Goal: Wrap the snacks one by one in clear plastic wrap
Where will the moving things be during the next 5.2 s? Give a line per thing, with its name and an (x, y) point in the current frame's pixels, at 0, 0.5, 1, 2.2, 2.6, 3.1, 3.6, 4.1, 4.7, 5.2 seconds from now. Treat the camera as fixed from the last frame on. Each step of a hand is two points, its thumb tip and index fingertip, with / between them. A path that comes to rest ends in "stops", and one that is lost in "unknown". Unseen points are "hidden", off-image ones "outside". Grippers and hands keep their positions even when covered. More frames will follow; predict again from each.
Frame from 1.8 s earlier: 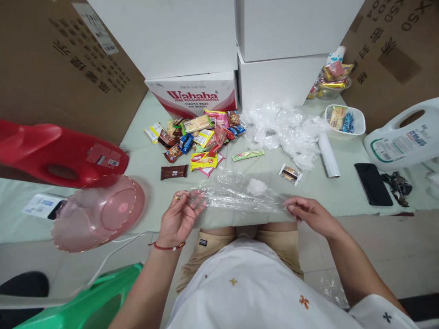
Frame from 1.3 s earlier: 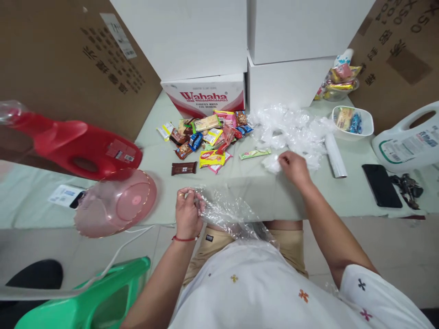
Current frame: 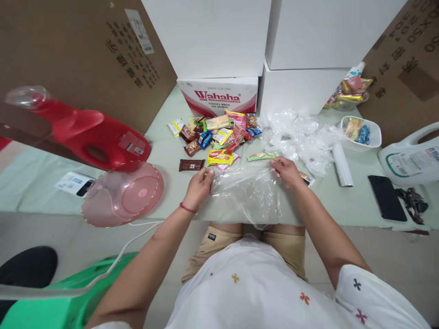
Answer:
clear plastic wrap sheet: (246, 192) (265, 188) (268, 197) (245, 198) (245, 198) (245, 198) (245, 198) (246, 201) (245, 203) (246, 205)
yellow and pink snack packets: (221, 157) (221, 157) (221, 157) (221, 158) (223, 163) (248, 181) (244, 195) (246, 196) stops
left hand: (213, 167)/(210, 174) (235, 177)/(230, 178) (235, 185)/(232, 188) (234, 196)/(236, 184) (233, 196)/(236, 184) (233, 197)/(235, 181) (229, 196)/(234, 181) (230, 175)/(232, 166) (226, 203)/(237, 200) (236, 208)/(244, 200)
right hand: (269, 160)/(272, 163) (306, 179)/(306, 185) (306, 199)/(308, 202) (225, 166)/(224, 153) (233, 164)/(222, 156) (253, 189)/(243, 169) (244, 209)/(244, 186) (253, 173)/(246, 160) (268, 201)/(253, 196) (270, 228)/(257, 227)

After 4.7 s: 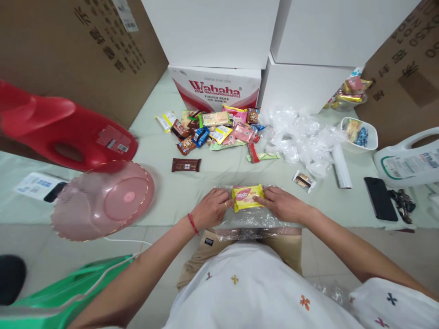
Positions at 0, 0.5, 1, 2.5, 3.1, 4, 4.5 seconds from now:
clear plastic wrap sheet: (248, 208) (249, 209) (245, 199) (243, 193) (244, 192) (289, 188) (322, 162)
yellow and pink snack packets: (248, 196) (248, 197) (244, 196) (243, 191) (244, 190) (286, 189) (318, 163)
left hand: (226, 208)/(238, 204) (237, 212)/(245, 203) (228, 206)/(241, 203) (234, 192)/(239, 191) (242, 191)/(236, 191) (270, 192)/(258, 184) (230, 211)/(221, 208)
right hand: (270, 204)/(254, 199) (272, 232)/(259, 232) (259, 185)/(256, 187) (261, 186)/(258, 175) (253, 189)/(249, 187) (292, 189)/(286, 185) unknown

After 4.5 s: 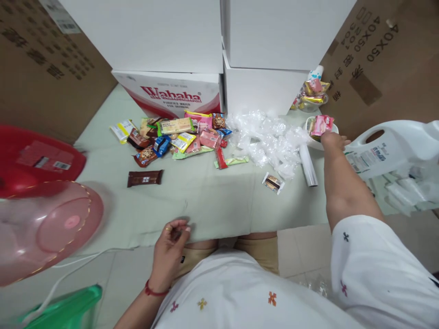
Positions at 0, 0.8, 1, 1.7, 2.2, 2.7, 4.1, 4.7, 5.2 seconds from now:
clear plastic wrap sheet: (279, 164) (322, 127) stops
yellow and pink snack packets: (279, 164) (322, 127) stops
clear plastic wrap sheet: hidden (286, 167) (266, 167) (231, 191) (219, 197) (224, 205) (235, 213) (236, 208) (221, 202)
left hand: (191, 226)/(185, 223) (209, 214)/(212, 214) (216, 204)/(218, 206) (225, 192)/(224, 196) (212, 187)/(208, 191) (234, 212)/(227, 200) (228, 225)/(233, 194) (209, 209)/(204, 209) (193, 192)/(183, 192)

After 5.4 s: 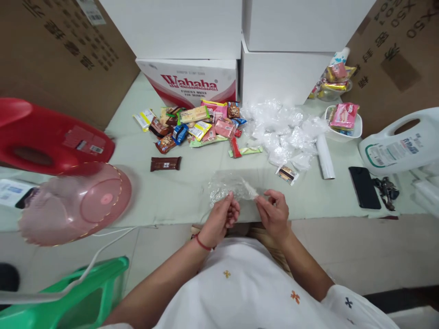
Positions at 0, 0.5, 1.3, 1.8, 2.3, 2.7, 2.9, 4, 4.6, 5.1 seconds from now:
clear plastic wrap sheet: (232, 192) (238, 193) (238, 191) (244, 188) (239, 195) (244, 189) (246, 192) (249, 192) (244, 199) (249, 198)
left hand: (233, 189)/(234, 205) (238, 185)/(241, 197) (237, 187)/(239, 195) (233, 184)/(240, 187) (229, 181)/(234, 184) (248, 198)/(243, 187) (244, 198)/(237, 198) (238, 194)/(228, 198) (230, 199)/(222, 204) (235, 203)/(227, 209)
right hand: (260, 202)/(255, 199) (259, 200)/(256, 194) (249, 198)/(245, 192) (255, 200)/(252, 194) (249, 221)/(241, 221) (248, 189)/(246, 185) (253, 183)/(252, 182) (274, 193)/(272, 190) (264, 184)/(264, 190) (266, 191)/(265, 197)

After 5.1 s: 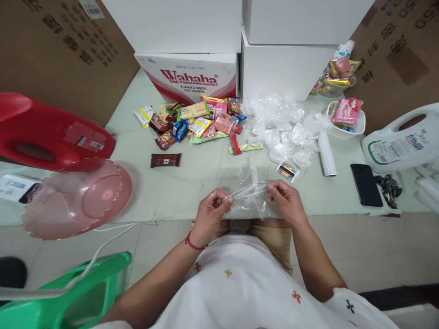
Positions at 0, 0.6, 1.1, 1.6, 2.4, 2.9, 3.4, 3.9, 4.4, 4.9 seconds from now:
clear plastic wrap sheet: (248, 193) (244, 197) (243, 196) (234, 197) (241, 190) (237, 185) (224, 191) stops
red snack stick: (235, 143) (235, 143) (235, 143) (235, 143) (235, 143) (235, 143) (235, 143) (235, 143) (235, 143) (239, 133)
left hand: (235, 199)/(227, 204) (239, 187)/(231, 190) (213, 178)/(214, 193) (210, 184)/(209, 201) (225, 190)/(231, 182) (213, 183)/(212, 168) (211, 195)/(206, 171) (189, 182)/(191, 175) (207, 184)/(209, 169) (207, 184)/(209, 170)
right hand: (266, 187)/(265, 193) (257, 191)/(259, 199) (280, 190)/(279, 188) (250, 173)/(248, 174) (258, 164)/(260, 170) (273, 160)/(271, 158) (274, 230)/(263, 209) (245, 202)/(241, 182) (259, 196)/(255, 196) (240, 144)/(244, 140)

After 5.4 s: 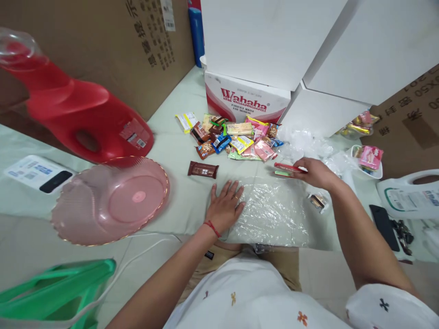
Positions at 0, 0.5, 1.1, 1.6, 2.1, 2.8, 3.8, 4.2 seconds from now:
red snack stick: (288, 167) (280, 171) (253, 158) (247, 170) (269, 209) (260, 218) stops
green snack stick: (285, 174) (279, 176) (252, 161) (245, 165) (266, 214) (260, 232) (269, 226) (269, 226)
green and pink snack packet: (245, 155) (245, 155) (245, 155) (242, 160) (259, 198) (255, 210) (259, 210) (259, 210)
left hand: (243, 202)/(246, 188) (241, 208)/(245, 193) (241, 209)/(245, 194) (241, 209)/(244, 194) (242, 213)/(244, 193) stops
right hand: (289, 173)/(289, 171) (280, 180)/(287, 178) (258, 164)/(254, 155) (255, 167)/(253, 163) (277, 210)/(266, 199) (262, 232)/(259, 206) (228, 171)/(231, 169) (243, 157)/(240, 154)

